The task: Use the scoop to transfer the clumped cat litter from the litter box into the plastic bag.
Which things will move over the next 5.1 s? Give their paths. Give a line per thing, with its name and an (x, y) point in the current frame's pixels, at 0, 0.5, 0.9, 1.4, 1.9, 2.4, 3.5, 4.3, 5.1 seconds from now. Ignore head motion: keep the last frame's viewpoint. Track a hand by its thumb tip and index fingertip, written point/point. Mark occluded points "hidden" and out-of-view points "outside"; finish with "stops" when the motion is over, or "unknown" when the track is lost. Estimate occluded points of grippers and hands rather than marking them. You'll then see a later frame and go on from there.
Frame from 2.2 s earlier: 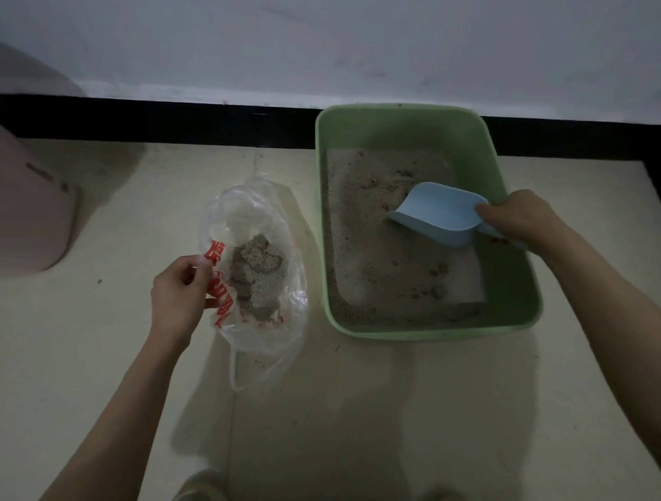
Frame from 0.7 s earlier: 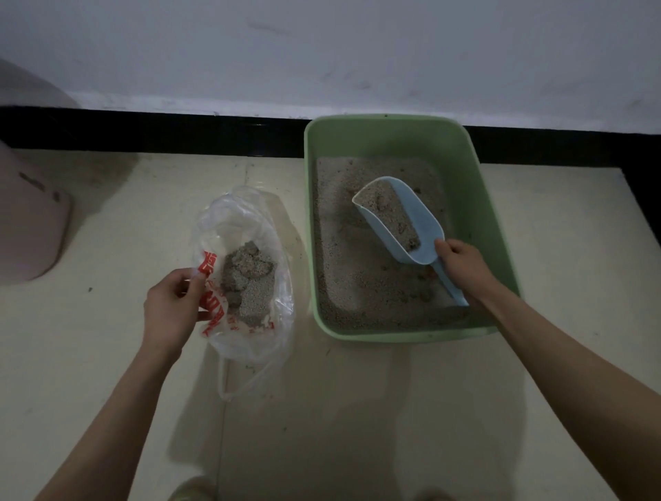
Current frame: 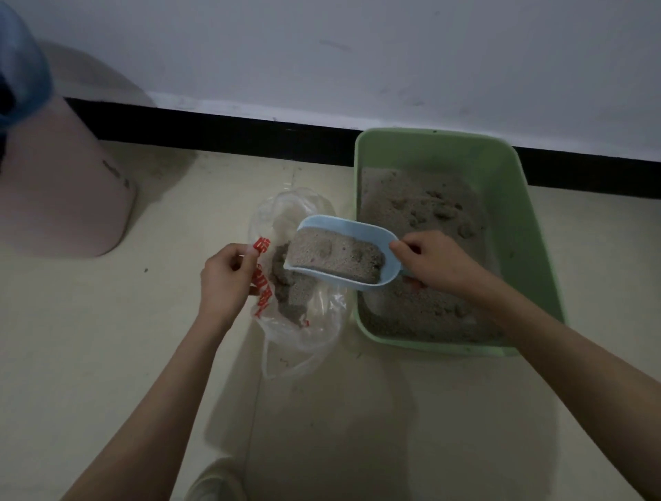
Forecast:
light blue plastic scoop: (349, 253) (329, 251) (448, 217) (452, 231) (445, 241) (439, 240) (423, 219) (430, 205) (394, 251)
left hand: (251, 249)/(259, 254) (251, 255)/(258, 263) (261, 253)/(265, 266) (259, 254)/(265, 262) (261, 254)/(267, 263) (265, 255)/(269, 264) (265, 253)/(265, 265) (263, 255)/(267, 269) (251, 251)/(258, 258)
right hand: (388, 238)/(396, 268) (344, 227)/(359, 228) (484, 220)/(489, 252) (485, 227)/(497, 245) (470, 241)/(473, 268) (468, 252)/(468, 275) (442, 225)/(443, 241) (452, 220)/(441, 242) (432, 258)/(442, 285)

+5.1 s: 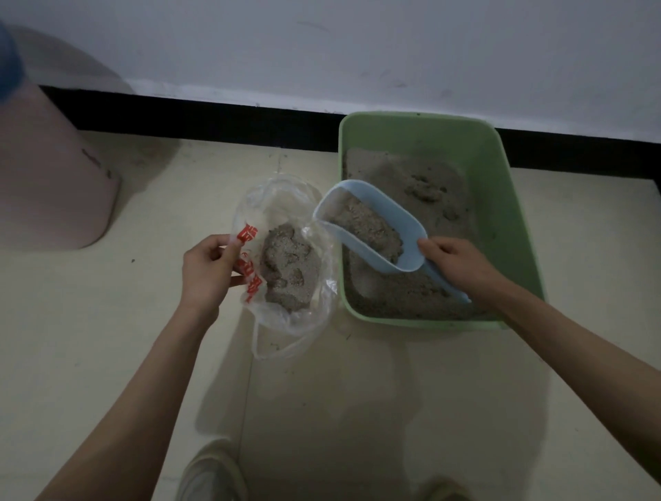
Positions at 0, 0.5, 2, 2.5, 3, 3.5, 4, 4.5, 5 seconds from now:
light blue plastic scoop: (378, 231) (309, 239) (499, 255) (475, 265) (400, 283) (408, 268) (436, 234) (364, 232) (296, 241)
left hand: (237, 236)/(244, 242) (239, 238)/(245, 245) (259, 254)/(262, 258) (259, 254)/(263, 258) (264, 251)/(271, 254) (251, 253)/(255, 256) (244, 252)/(249, 253) (241, 250)/(245, 253) (232, 248)/(238, 252)
right hand: (415, 237)/(425, 263) (329, 211)/(343, 221) (523, 226)/(532, 237) (500, 235)/(505, 236) (424, 261)/(434, 276) (440, 263)/(444, 282) (466, 250)/(464, 273) (408, 234)/(406, 264) (327, 220)/(335, 224)

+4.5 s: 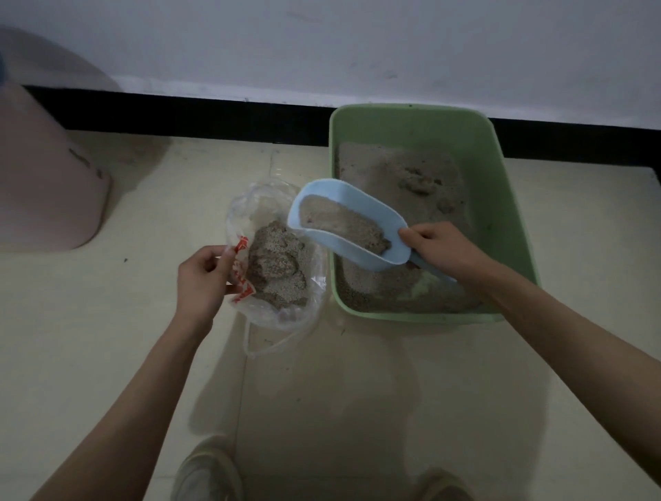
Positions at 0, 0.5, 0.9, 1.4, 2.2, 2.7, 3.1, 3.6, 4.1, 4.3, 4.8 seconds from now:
light blue plastic scoop: (354, 226) (284, 236) (301, 219) (473, 247) (459, 207) (460, 193) (443, 231) (423, 183) (430, 184) (439, 181) (410, 183)
left hand: (231, 246)/(236, 249) (222, 244)/(229, 249) (222, 249)/(229, 253) (242, 252)/(249, 260) (244, 253)/(250, 256) (236, 255)/(241, 254) (237, 254)/(243, 256) (244, 242)/(252, 246) (240, 245)/(249, 247) (234, 247)/(241, 250) (212, 244)/(219, 247)
right hand: (398, 227)/(397, 257) (315, 214)/(323, 218) (334, 206)/(349, 211) (496, 252)/(499, 272) (467, 215)/(465, 220) (459, 223)/(451, 222) (464, 243)/(463, 252) (438, 192)/(435, 197) (443, 207)/(439, 210) (455, 206)/(444, 209) (442, 201)/(435, 226)

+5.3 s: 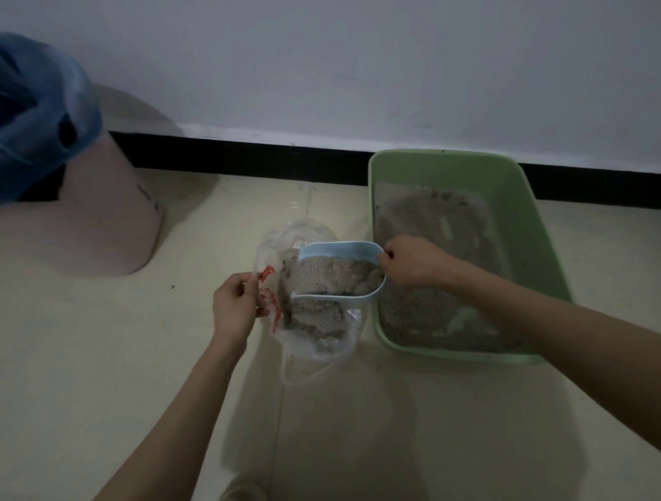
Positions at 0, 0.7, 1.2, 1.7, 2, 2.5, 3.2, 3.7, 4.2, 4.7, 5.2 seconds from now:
light blue plastic scoop: (341, 271) (329, 257) (469, 232) (498, 230) (477, 215) (436, 210) (463, 214) (471, 224) (344, 288) (305, 294) (329, 267)
clear plastic bag with red print: (309, 304) (306, 297) (306, 297) (286, 288) (286, 288) (286, 288) (286, 288) (286, 288) (298, 303) (299, 307) (299, 300)
left hand: (254, 271)/(262, 278) (259, 275)/(264, 280) (262, 276)/(264, 275) (394, 231)/(372, 203) (385, 225)/(366, 199) (385, 224)/(368, 199) (370, 239)/(365, 196) (345, 252)/(338, 221) (256, 302)/(219, 292) (237, 304)/(240, 300) (241, 287)/(243, 297)
right hand: (378, 253)/(393, 273) (353, 231)/(356, 237) (500, 239)/(497, 264) (511, 237)/(510, 252) (492, 229)/(492, 239) (458, 220)/(454, 231) (490, 239)/(484, 246) (500, 260)/(495, 272) (387, 304)/(391, 322) (333, 286)/(344, 299) (360, 262)/(370, 257)

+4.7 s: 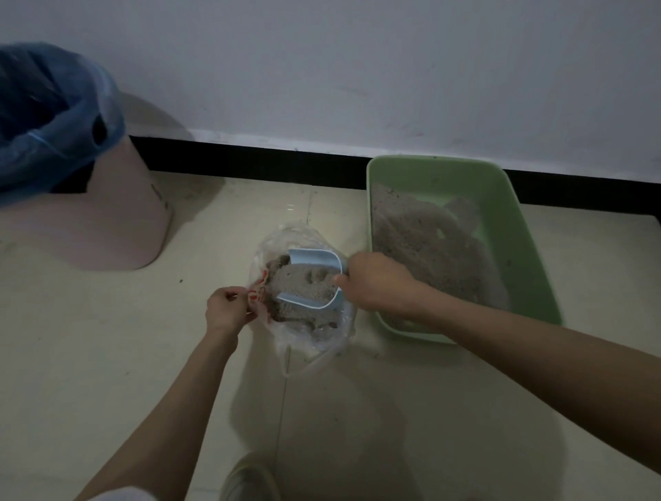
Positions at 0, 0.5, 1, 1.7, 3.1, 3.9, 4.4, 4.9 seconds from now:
light blue plastic scoop: (312, 279) (334, 254) (352, 259) (496, 250) (453, 259) (461, 290) (450, 276) (420, 260)
clear plastic bag with red print: (302, 300) (302, 293) (310, 291) (305, 278) stops
left hand: (245, 295)/(247, 291) (249, 279)/(251, 287) (247, 267)/(250, 271) (377, 277)/(365, 250) (391, 273)/(373, 242) (379, 282)/(370, 242) stops
right hand: (337, 272)/(348, 282) (362, 250)/(370, 247) (383, 255)/(389, 250) (529, 240)/(547, 263) (474, 252)/(497, 271) (488, 291)/(496, 313) (480, 274)/(489, 298) (449, 266)/(457, 281)

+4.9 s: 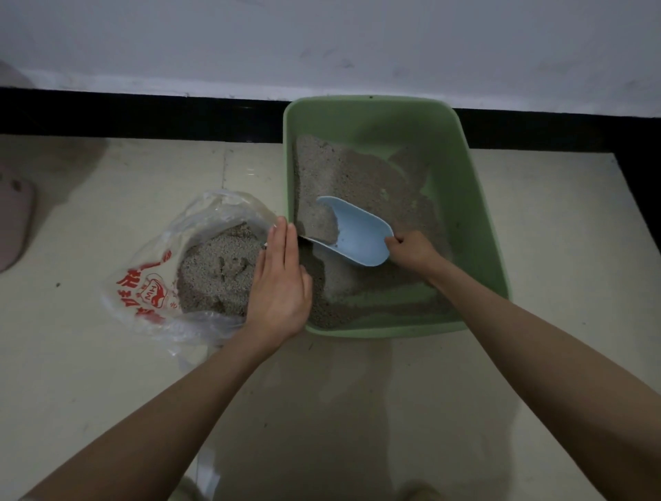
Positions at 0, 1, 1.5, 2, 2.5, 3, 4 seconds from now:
light blue plastic scoop: (354, 232) (270, 246) (230, 245) (394, 211) (376, 171) (347, 168) (333, 166)
clear plastic bag with red print: (205, 274) (222, 284) (217, 284) (198, 273) stops
left hand: (302, 264)/(287, 221) (155, 273)/(141, 259) (134, 255)/(141, 259) (280, 237)/(274, 208) (295, 211)/(274, 185) stops
right hand: (388, 237)/(395, 256) (319, 226)/(343, 254) (257, 226)/(265, 219) (419, 224)/(424, 246) (394, 178)/(400, 191) (365, 184)/(366, 197) (348, 187)/(340, 197)

